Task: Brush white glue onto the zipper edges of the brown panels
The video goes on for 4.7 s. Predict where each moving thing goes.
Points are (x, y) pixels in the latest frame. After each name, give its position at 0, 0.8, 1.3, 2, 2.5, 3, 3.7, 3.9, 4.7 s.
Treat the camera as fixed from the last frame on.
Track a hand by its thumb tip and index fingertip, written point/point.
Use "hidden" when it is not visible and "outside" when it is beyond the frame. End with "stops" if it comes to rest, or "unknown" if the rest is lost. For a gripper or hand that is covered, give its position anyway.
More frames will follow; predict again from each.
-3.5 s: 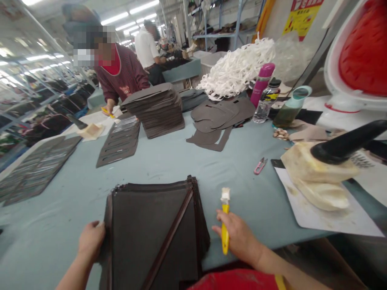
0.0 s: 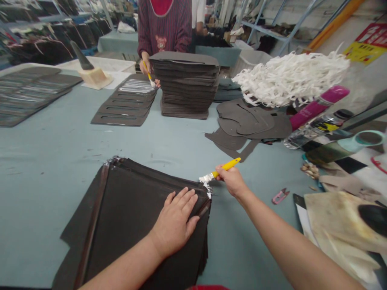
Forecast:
yellow-handled glue brush: (220, 170) (243, 197) (251, 189) (262, 212) (238, 180) (245, 178) (240, 181) (240, 188) (243, 179)
left hand: (194, 217)/(199, 198) (200, 214)/(200, 199) (203, 207)/(199, 200) (202, 209)/(200, 208) (200, 208)/(199, 204) (202, 211)/(195, 202) (201, 209)/(205, 203) (200, 207)/(204, 206) (197, 191)/(198, 189)
right hand: (215, 168)/(218, 169) (233, 195)/(232, 195) (244, 189)/(242, 190) (253, 214)/(249, 214) (232, 181)/(230, 181) (239, 178)/(237, 177) (236, 182)/(235, 179) (237, 189)/(234, 187) (240, 181)/(238, 180)

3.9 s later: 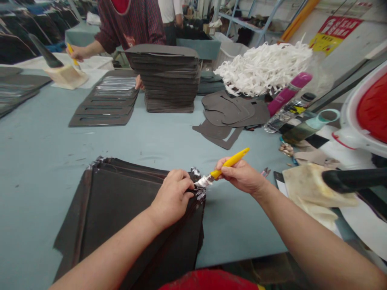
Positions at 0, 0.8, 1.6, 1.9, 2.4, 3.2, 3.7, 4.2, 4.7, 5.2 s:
yellow-handled glue brush: (222, 169) (224, 161) (217, 167) (228, 162) (216, 157) (220, 152) (215, 158) (216, 162) (216, 160) (212, 160)
stack of brown zippered panels: (134, 226) (134, 223) (136, 222) (134, 221) (132, 216) (131, 217) (131, 216) (133, 215) stops
left hand: (190, 193)/(192, 192) (186, 180)/(187, 178) (189, 185)/(186, 188) (190, 183)/(187, 188) (191, 177)/(188, 181) (179, 173)/(179, 176) (184, 180)/(187, 179) (186, 179)/(187, 183) (187, 178)/(187, 183) (183, 175)/(185, 174)
right hand: (219, 170)/(217, 169) (222, 163)/(221, 163) (213, 169)/(211, 169) (226, 160)/(225, 160) (213, 154)/(213, 156) (220, 150)/(218, 151) (212, 158)/(212, 159) (214, 162)/(212, 164) (215, 157)/(213, 159) (208, 159)/(208, 161)

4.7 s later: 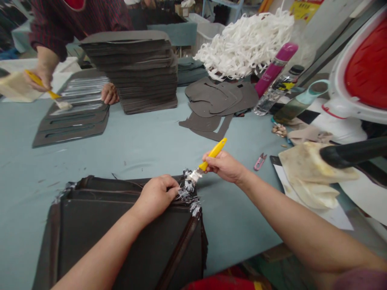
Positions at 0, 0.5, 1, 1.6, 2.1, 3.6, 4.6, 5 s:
yellow-handled glue brush: (207, 161) (204, 162) (205, 161) (200, 165) (202, 164) (210, 155) (206, 169) (198, 162)
left hand: (178, 188)/(179, 193) (174, 184)/(177, 181) (175, 190)/(177, 183) (176, 188)/(177, 193) (169, 194)/(172, 192) (178, 194)/(172, 197) (177, 188)/(178, 191) (179, 189)/(179, 190)
right hand: (205, 159)/(205, 160) (199, 162)/(200, 162) (199, 161)/(199, 164) (196, 166)/(197, 167) (197, 163)/(198, 164) (205, 158)/(204, 158) (199, 176)/(199, 175) (194, 163)/(195, 164)

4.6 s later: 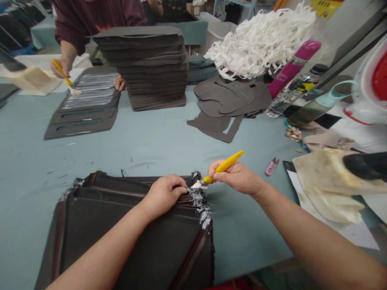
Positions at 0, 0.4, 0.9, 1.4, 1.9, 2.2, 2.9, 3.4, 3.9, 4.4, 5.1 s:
yellow-handled glue brush: (218, 171) (208, 163) (209, 165) (209, 163) (217, 163) (220, 160) (219, 159) (220, 160) (224, 156) (209, 167) (214, 165)
stack of brown zippered panels: (130, 235) (129, 232) (128, 231) (129, 232) (129, 228) (130, 228) (131, 224) (133, 221) (135, 217) (134, 219) (132, 222)
left hand: (185, 189)/(186, 192) (186, 190)/(186, 191) (186, 189)/(186, 189) (185, 183)/(183, 185) (183, 181)/(183, 188) (186, 185)/(188, 180) (185, 182)/(188, 182) (190, 178)/(186, 184) (188, 183)/(188, 184) (190, 186)/(188, 191) (189, 184)/(184, 188)
right hand: (210, 178)/(209, 177) (204, 164)/(204, 165) (208, 165)/(206, 167) (206, 166)/(205, 166) (214, 164)/(213, 163) (216, 160)/(215, 160) (215, 160)/(213, 160) (217, 161)/(215, 162) (219, 157)/(218, 158) (206, 169)/(204, 172) (211, 166)/(209, 167)

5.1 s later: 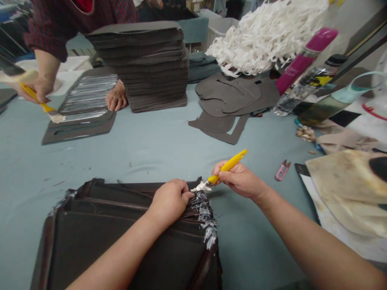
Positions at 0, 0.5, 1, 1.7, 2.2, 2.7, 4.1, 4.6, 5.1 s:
yellow-handled glue brush: (220, 173) (224, 169) (213, 174) (222, 166) (200, 208) (171, 264) (206, 250) stops
stack of brown zippered panels: (128, 240) (128, 239) (126, 236) (127, 237) (147, 258) outside outside outside outside
left hand: (191, 193)/(186, 197) (192, 194)/(188, 198) (192, 191)/(188, 193) (191, 190)/(189, 192) (168, 183)/(171, 184) (31, 261)/(65, 242) outside outside/(56, 280) outside

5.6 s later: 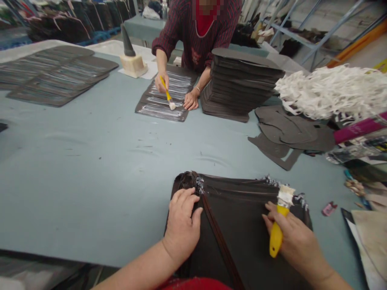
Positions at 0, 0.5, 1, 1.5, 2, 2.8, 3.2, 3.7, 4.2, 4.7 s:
yellow-handled glue brush: (280, 220) (225, 183) (240, 206) (250, 162) (228, 155) (222, 160) (224, 152) (243, 154) (261, 165) (270, 199)
stack of brown zippered panels: (237, 238) (243, 230) (241, 226) (240, 224) (242, 221) (239, 227) (240, 228) (238, 230) (239, 239) (233, 254)
left hand: (196, 208)/(200, 201) (193, 192)/(196, 189) (198, 179)/(194, 186) (200, 183)/(202, 179) (210, 179)/(207, 171) (205, 182)/(204, 184) (203, 183)/(205, 182) (202, 184)/(204, 183) (201, 188)/(207, 184) (229, 225)/(232, 218)
right hand: (264, 220)/(266, 217) (217, 186)/(220, 185) (227, 205)/(229, 204) (248, 155)/(235, 157) (225, 151)/(226, 155) (223, 156)/(220, 160) (225, 149)/(224, 153) (240, 148)/(240, 153) (254, 159)/(251, 164) (256, 196)/(257, 202)

